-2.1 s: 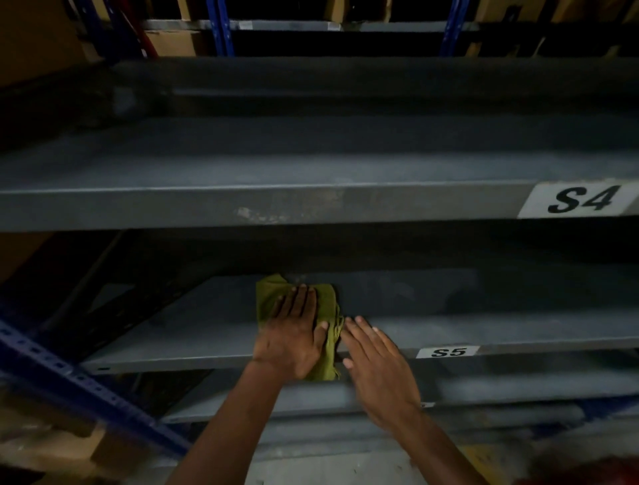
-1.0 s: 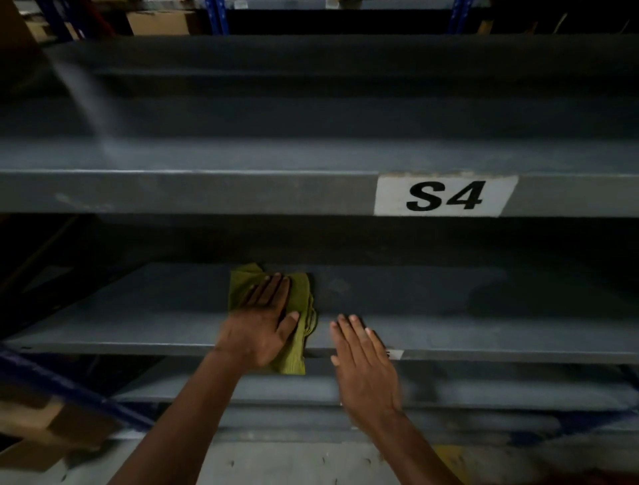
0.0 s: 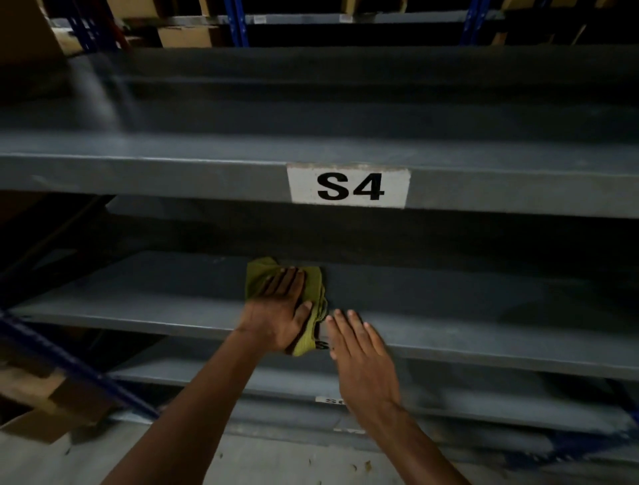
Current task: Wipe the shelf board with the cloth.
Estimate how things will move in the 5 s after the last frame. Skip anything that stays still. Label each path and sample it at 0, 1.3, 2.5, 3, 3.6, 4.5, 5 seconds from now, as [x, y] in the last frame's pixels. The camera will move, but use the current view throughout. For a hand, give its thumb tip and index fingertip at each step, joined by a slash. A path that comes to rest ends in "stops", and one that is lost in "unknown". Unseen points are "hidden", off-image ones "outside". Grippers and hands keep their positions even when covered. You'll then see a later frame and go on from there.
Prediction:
green cloth: [287, 303] [321, 310] [387, 319] [374, 309] [383, 289] [426, 324] [448, 301]
left hand: [309, 301]/[298, 269] [346, 305]/[332, 270] [421, 316]/[396, 277] [406, 308]/[377, 282] [415, 283]/[385, 257] [464, 321]/[431, 282] [484, 296]/[448, 265]
right hand: [339, 353]/[338, 320] [375, 358]/[382, 323] [424, 352]/[431, 320] [477, 351]/[487, 325] [475, 351]/[486, 326] [502, 353]/[508, 322] [508, 354]/[509, 328]

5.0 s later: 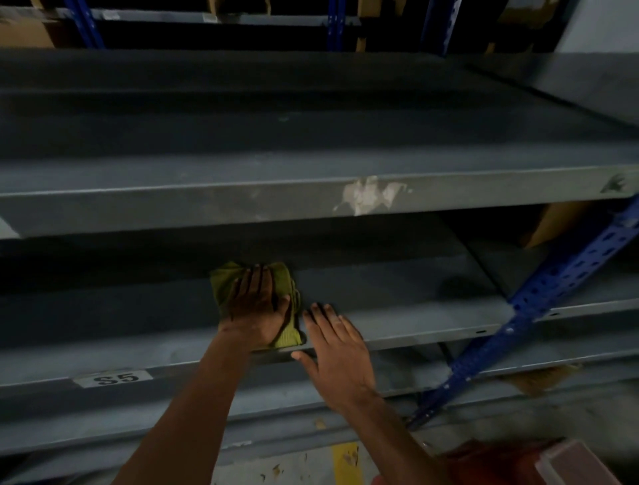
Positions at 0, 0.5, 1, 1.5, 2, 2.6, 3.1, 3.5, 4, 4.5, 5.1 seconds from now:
green cloth: [259, 304] [273, 310] [272, 317] [287, 297] [307, 309] [316, 301] [345, 294] [356, 316] [378, 296] [398, 308] [409, 303]
left hand: [286, 294]/[264, 267] [298, 311]/[281, 296] [301, 310]/[276, 289] [316, 286]/[291, 267] [335, 302]/[310, 270] [346, 291]/[319, 263] [373, 287]/[349, 260] [385, 309]/[360, 278] [405, 287]/[380, 259] [427, 300]/[401, 271] [436, 294]/[412, 265]
right hand: [296, 347]/[310, 320] [303, 355]/[312, 320] [330, 345]/[354, 306] [331, 343]/[354, 302] [347, 344]/[357, 303] [366, 339]/[380, 304] [362, 344]/[381, 294] [394, 335]/[413, 295] [418, 332]/[443, 293] [434, 332]/[443, 293] [454, 349]/[467, 305]

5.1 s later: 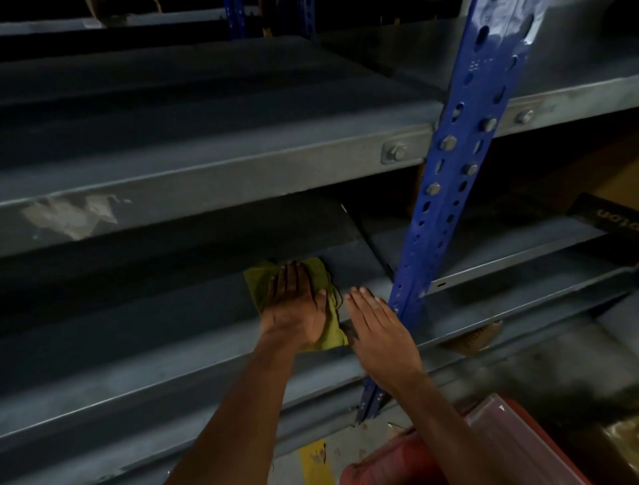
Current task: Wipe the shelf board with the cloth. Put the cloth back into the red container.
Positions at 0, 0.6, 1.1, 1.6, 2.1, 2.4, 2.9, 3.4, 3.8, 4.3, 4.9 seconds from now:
green cloth: [297, 302] [311, 290] [321, 303] [337, 292] [312, 319] [255, 332] [256, 331] [243, 335] [242, 342] [276, 351] [324, 361]
left hand: [321, 288]/[299, 261] [340, 278]/[314, 254] [347, 293]/[323, 269] [362, 283]/[346, 257] [341, 328]/[325, 289] [282, 343]/[266, 305] [287, 346]/[269, 315] [264, 356]/[271, 330] [253, 330]/[260, 338] [269, 308]/[272, 310] [299, 358]/[323, 324]
right hand: [348, 341]/[352, 293] [367, 323]/[351, 302] [371, 323]/[362, 312] [377, 318]/[368, 314] [362, 339]/[362, 286] [356, 342]/[358, 292] [352, 344]/[356, 290] [309, 345]/[313, 292] [277, 342]/[276, 311] [251, 344]/[266, 328] [330, 349]/[336, 323]

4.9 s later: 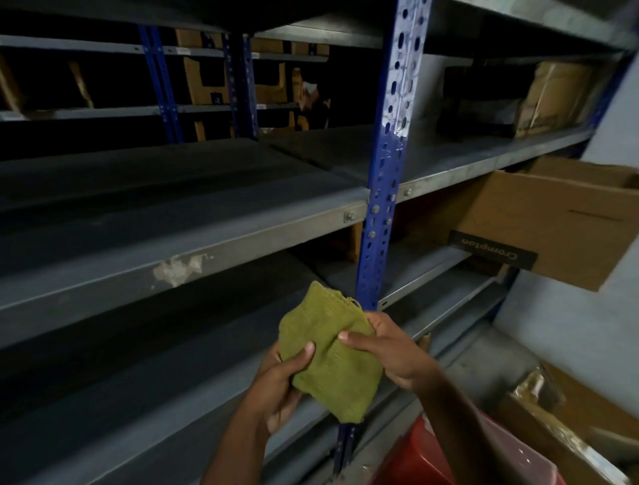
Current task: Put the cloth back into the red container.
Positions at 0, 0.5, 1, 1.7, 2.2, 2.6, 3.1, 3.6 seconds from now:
green cloth: [332, 350] [354, 370] [390, 392] [440, 417] [494, 424] [494, 435] [488, 441] [488, 446]
left hand: [320, 345]/[322, 330] [341, 333]/[336, 333] [383, 399]/[379, 371] [430, 394]/[430, 387] [488, 413]/[478, 404] [484, 422]/[470, 411] [477, 427]/[464, 417] [474, 431]/[471, 430]
right hand: [336, 338]/[332, 327] [363, 388]/[357, 323] [393, 385]/[407, 366] [460, 434]/[457, 407] [520, 446]/[526, 433] [513, 455]/[516, 445] [499, 456]/[505, 450] [504, 460]/[513, 450]

